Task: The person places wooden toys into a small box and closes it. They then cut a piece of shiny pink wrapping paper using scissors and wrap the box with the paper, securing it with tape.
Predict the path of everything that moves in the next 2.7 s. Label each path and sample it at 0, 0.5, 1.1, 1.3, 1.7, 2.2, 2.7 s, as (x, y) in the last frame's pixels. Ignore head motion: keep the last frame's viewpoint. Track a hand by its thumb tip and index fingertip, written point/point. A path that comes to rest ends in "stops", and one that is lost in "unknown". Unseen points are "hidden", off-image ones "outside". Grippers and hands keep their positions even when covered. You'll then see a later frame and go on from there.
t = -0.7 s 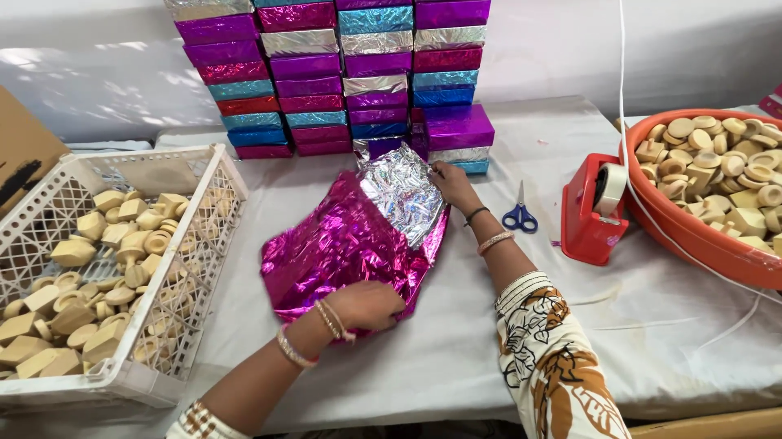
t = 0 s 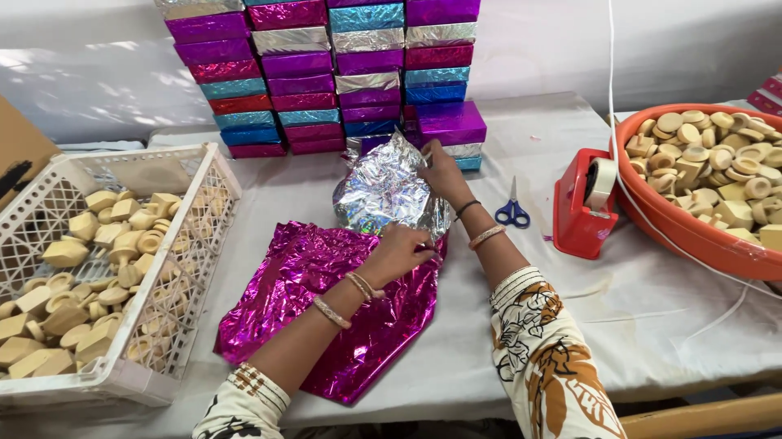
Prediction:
shiny pink wrapping sheet: (330, 307) (306, 304) (288, 299) (283, 303) (271, 308) stops
silver foil sheet with pink back: (389, 190) (371, 185) (387, 198) (386, 201) (401, 211) (393, 210) (408, 204)
left hand: (434, 257)/(427, 245) (391, 221)/(392, 218) (344, 200)/(345, 201) (343, 203)/(351, 209) (424, 302)/(420, 282) (436, 299)/(436, 288) (434, 233)/(430, 222)
right hand: (418, 170)/(425, 153) (411, 223)/(411, 221) (427, 211)/(426, 211) (435, 217)/(431, 216) (425, 205)/(438, 203) (412, 225)/(405, 195) (437, 182)/(431, 179)

